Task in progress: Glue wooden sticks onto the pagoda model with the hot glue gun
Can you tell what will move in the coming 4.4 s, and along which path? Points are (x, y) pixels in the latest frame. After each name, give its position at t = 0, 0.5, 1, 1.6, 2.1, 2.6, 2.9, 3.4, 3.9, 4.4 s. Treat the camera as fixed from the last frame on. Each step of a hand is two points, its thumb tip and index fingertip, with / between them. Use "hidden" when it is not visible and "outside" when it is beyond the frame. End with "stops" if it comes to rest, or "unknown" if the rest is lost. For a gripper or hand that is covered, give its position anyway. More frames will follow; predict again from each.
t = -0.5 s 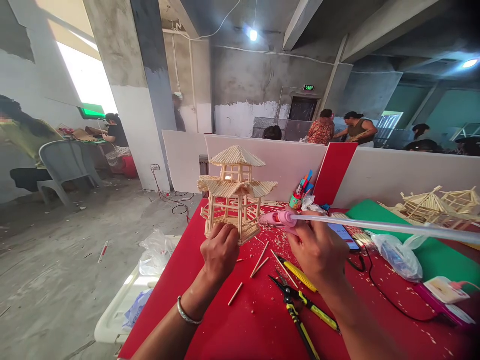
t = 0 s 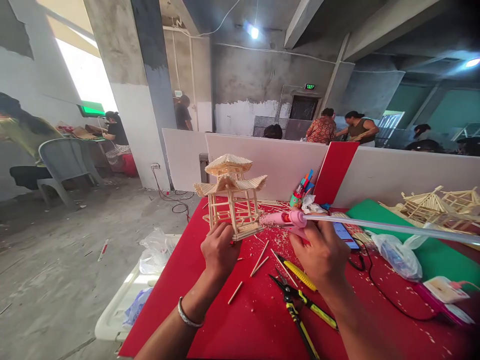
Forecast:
pink hot glue gun: (288, 219) (291, 214) (292, 212) (285, 212) (296, 210) (291, 212) stops
left hand: (236, 229)/(234, 242) (250, 235)/(245, 230) (252, 240)/(247, 233) (252, 241)/(246, 237) (250, 243)/(243, 242) stops
right hand: (302, 227)/(297, 215) (299, 226)/(294, 211) (298, 224)/(296, 211) (293, 222)/(291, 209) (299, 223)/(299, 205) (299, 224)/(294, 208) (299, 224)/(293, 208) (299, 224)/(294, 208) (301, 226)/(294, 210) (294, 224)/(296, 207)

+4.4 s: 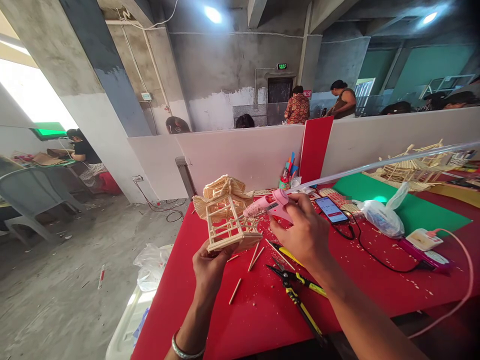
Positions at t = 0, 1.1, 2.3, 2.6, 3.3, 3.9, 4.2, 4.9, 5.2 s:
pink hot glue gun: (271, 202) (272, 204) (273, 208) (273, 210) (283, 205) (270, 208) stops
left hand: (237, 244)/(230, 243) (237, 246)/(230, 245) (238, 245)/(230, 242) (236, 245)/(229, 242) (235, 246)/(228, 240) (235, 245)/(230, 245) (235, 246)/(229, 254) stops
right hand: (277, 215)/(276, 197) (281, 217)/(277, 200) (283, 221)/(278, 204) (283, 222)/(279, 210) (288, 217)/(288, 205) (285, 218)/(277, 203) (285, 218)/(273, 203) (286, 217)/(274, 203) (287, 216)/(277, 204)

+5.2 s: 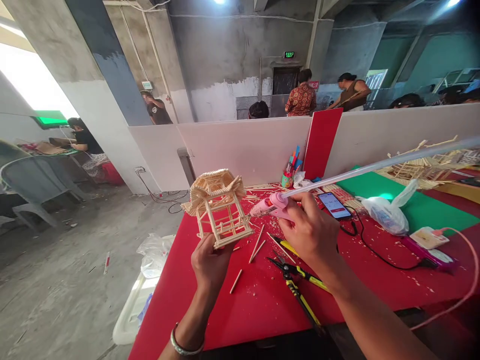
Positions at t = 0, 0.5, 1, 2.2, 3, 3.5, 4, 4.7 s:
wooden stick pagoda model: (220, 208) (221, 211) (222, 211) (215, 200) (217, 198) (221, 197) (207, 191) (202, 194)
pink hot glue gun: (273, 204) (273, 203) (272, 203) (274, 207) (281, 207) (280, 194) (266, 191) (258, 192)
left hand: (235, 237)/(229, 244) (230, 233)/(225, 228) (223, 234)/(218, 228) (220, 235)/(218, 239) (226, 235)/(219, 239) (234, 232)/(225, 233) (222, 229)/(218, 235) (217, 231)/(214, 233)
right hand: (290, 209)/(281, 197) (288, 207)/(283, 200) (283, 213)/(277, 196) (289, 214)/(282, 202) (294, 214)/(289, 202) (286, 207)/(287, 190) (272, 205)/(272, 190) (266, 206)/(266, 203)

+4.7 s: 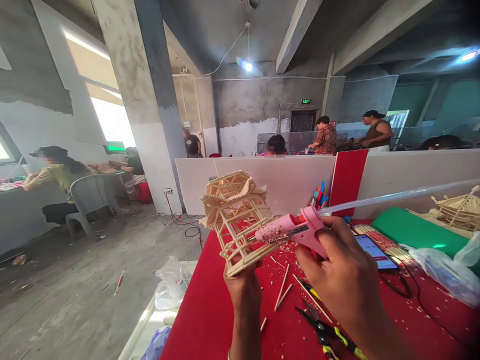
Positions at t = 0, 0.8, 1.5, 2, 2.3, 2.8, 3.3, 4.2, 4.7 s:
wooden stick pagoda model: (239, 220) (238, 220) (237, 221) (241, 226) (243, 227) (245, 226) (245, 226) (249, 233) (247, 236)
pink hot glue gun: (297, 225) (301, 223) (310, 225) (307, 235) (305, 236) (306, 237) (312, 240) (320, 236) (305, 242)
left hand: (253, 260)/(247, 262) (251, 259)/(246, 263) (250, 258)/(242, 261) (255, 259)/(247, 261) (258, 261)/(250, 260) (259, 262)/(250, 264) (259, 263)/(250, 263) (255, 270)/(244, 266) (259, 265)/(249, 254)
right hand: (306, 240)/(306, 237) (310, 237)/(308, 231) (317, 237)/(317, 220) (315, 246)/(313, 232) (315, 247)/(310, 233) (317, 247)/(312, 235) (322, 249)/(318, 239) (329, 249)/(326, 238) (314, 248)/(314, 239)

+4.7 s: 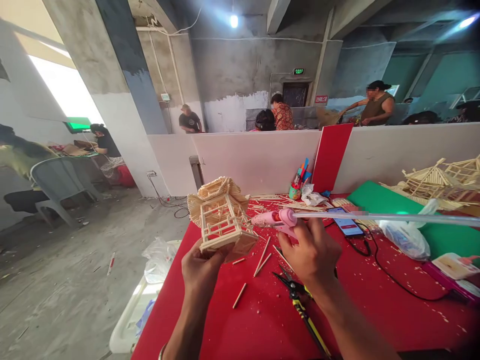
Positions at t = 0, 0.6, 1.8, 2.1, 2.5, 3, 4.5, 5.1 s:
wooden stick pagoda model: (223, 217) (225, 219) (226, 219) (226, 219) (228, 220) (237, 218) (237, 223) (236, 223)
pink hot glue gun: (279, 219) (277, 222) (278, 223) (280, 225) (289, 223) (280, 206) (245, 210) (247, 211)
left hand: (233, 244)/(225, 234) (235, 244)/(229, 236) (239, 243)/(231, 236) (240, 243)/(232, 236) (235, 246)/(227, 241) (229, 249)/(226, 244) (232, 253)/(229, 246) (232, 253)/(230, 247)
right hand: (287, 224)/(288, 216) (288, 226)/(285, 213) (291, 227)/(284, 212) (290, 228)/(286, 216) (292, 229)/(293, 220) (283, 219)/(285, 204) (263, 218)/(252, 206) (264, 221)/(252, 206)

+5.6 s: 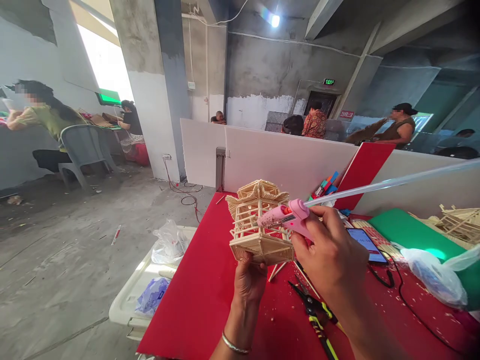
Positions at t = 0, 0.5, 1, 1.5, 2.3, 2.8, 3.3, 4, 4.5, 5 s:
pink hot glue gun: (289, 213) (291, 213) (289, 213) (295, 213) (298, 218) (294, 220) (277, 219) (278, 220) (278, 221) (282, 223)
right hand: (304, 227)/(298, 209) (303, 227)/(300, 211) (302, 227)/(298, 211) (306, 223)/(304, 210) (306, 229)/(306, 215) (305, 231)/(302, 216) (294, 227)/(288, 214) (293, 227)/(291, 219) (291, 226)/(290, 220) (295, 229)/(292, 223)

